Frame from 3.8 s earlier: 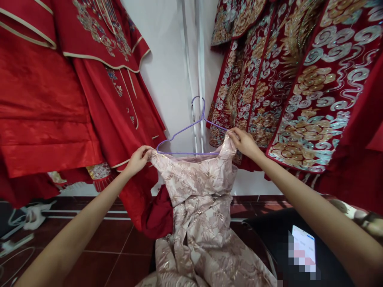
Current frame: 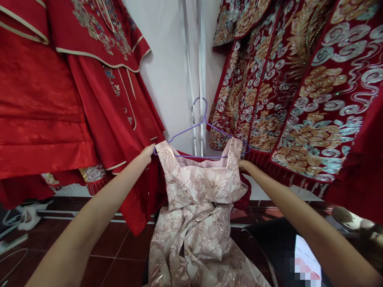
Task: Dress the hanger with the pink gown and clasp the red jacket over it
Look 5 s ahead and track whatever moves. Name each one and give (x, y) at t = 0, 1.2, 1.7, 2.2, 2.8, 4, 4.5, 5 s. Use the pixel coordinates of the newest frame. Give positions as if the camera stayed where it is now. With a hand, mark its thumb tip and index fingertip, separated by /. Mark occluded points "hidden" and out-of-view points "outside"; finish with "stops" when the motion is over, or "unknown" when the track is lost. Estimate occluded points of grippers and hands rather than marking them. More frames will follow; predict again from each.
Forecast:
short red jacket with flower clasps: hidden (158, 185) (194, 159) (196, 156) (200, 148) (203, 147) (200, 146) (203, 150)

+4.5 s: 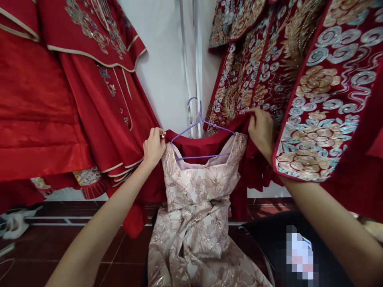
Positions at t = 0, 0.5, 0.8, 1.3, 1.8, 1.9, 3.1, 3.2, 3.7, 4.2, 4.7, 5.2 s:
short red jacket with flower clasps: (200, 147) (203, 150) (206, 159) (206, 148) (201, 171) (206, 164) (202, 176) (202, 176) (202, 176) (204, 176) (202, 173) (197, 172)
left hand: (163, 138)/(164, 132) (174, 161)/(175, 155) (196, 169)/(196, 161) (175, 159)/(176, 154) (193, 161)/(194, 155) (194, 161)/(192, 156) (200, 157)/(201, 154) (203, 157)/(202, 155) (202, 157)/(203, 156) (200, 155)/(200, 153) (198, 172)/(205, 172) (190, 182)/(185, 179)
right hand: (253, 117)/(245, 112) (223, 160)/(228, 156) (202, 176)/(199, 178) (246, 168)/(253, 171) (199, 163)/(204, 163) (211, 157)/(217, 160) (205, 152)/(207, 147) (205, 153)/(204, 147) (204, 155)/(205, 150) (204, 162)/(215, 151) (208, 184)/(209, 175) (188, 180)/(191, 177)

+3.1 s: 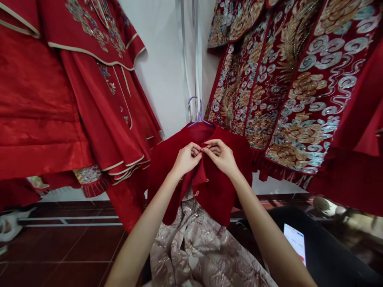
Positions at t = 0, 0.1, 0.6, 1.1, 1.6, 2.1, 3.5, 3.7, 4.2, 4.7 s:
left hand: (200, 155)/(201, 151) (203, 155)/(202, 152) (202, 155)/(203, 154) (200, 152)/(200, 151) (198, 169)/(204, 169) (190, 178)/(185, 176) (184, 178)/(181, 172) (183, 178)/(181, 172) (184, 178)/(184, 173) (174, 184)/(177, 182)
right hand: (205, 149)/(206, 144) (204, 150)/(204, 144) (204, 152)/(205, 147) (204, 159)/(214, 149) (209, 179)/(209, 171) (188, 176)/(191, 174) (188, 175)/(185, 171) (187, 175)/(185, 171) (188, 174)/(186, 171) (195, 185)/(197, 183)

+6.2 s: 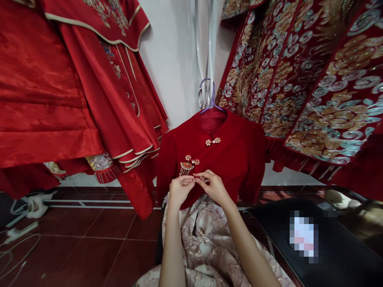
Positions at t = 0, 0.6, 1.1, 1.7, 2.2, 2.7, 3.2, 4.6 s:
short red jacket with flower clasps: (211, 159) (211, 160) (211, 160) (210, 160) (210, 161) (211, 161) (213, 160) (220, 161)
left hand: (195, 182)/(194, 179) (192, 181)/(192, 175) (194, 183)/(194, 179) (199, 182)/(194, 182) (199, 181)/(194, 181) (198, 178)/(195, 178) (194, 160)/(195, 159) (221, 144)/(223, 145)
right hand: (198, 179)/(193, 175) (201, 178)/(198, 176) (206, 180)/(204, 178) (200, 180)/(202, 180) (200, 180)/(201, 179) (202, 182)/(203, 181) (212, 190)/(211, 188) (227, 188)/(222, 186)

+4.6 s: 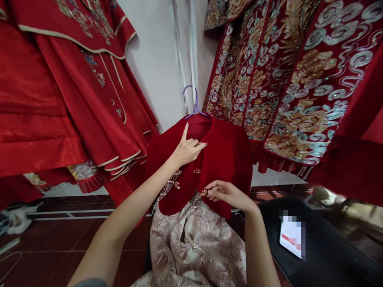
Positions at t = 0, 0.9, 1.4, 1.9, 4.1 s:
short red jacket with flower clasps: (202, 166) (198, 137) (179, 173) (162, 206) (162, 206)
left hand: (204, 149)/(206, 150) (154, 148)/(159, 136) unknown
right hand: (210, 193)/(207, 191) (242, 132)/(240, 121) unknown

